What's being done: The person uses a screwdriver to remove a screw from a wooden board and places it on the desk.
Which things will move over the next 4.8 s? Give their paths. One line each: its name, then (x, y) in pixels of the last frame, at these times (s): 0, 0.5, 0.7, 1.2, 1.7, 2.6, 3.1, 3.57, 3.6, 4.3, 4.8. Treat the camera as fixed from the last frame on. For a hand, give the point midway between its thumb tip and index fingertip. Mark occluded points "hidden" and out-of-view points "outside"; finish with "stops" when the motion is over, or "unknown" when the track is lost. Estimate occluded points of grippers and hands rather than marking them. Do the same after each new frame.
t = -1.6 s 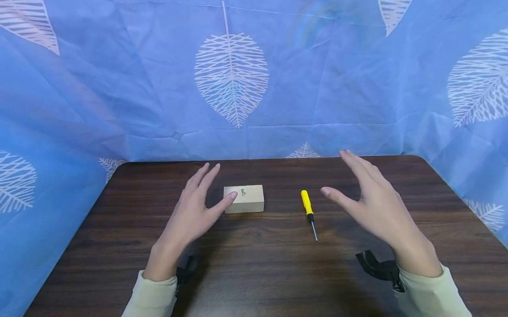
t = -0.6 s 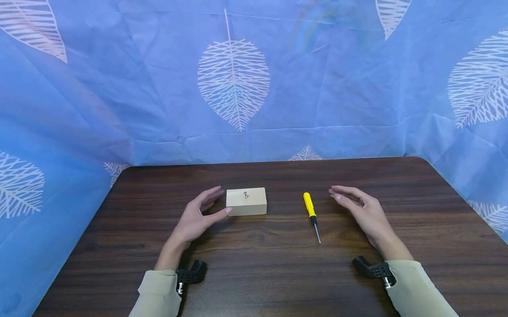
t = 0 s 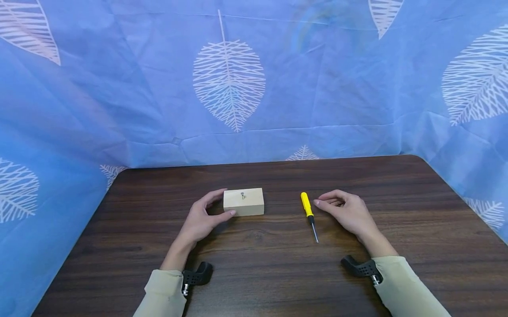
yellow-handled screwdriver: (309, 213) (309, 211) (311, 207) (303, 180) (292, 167) (246, 164) (241, 170) (237, 171) stops
right hand: (322, 201) (315, 209) (315, 204) (309, 176) (298, 166) (254, 163) (247, 169) (242, 171) (242, 171) (238, 166) (239, 168)

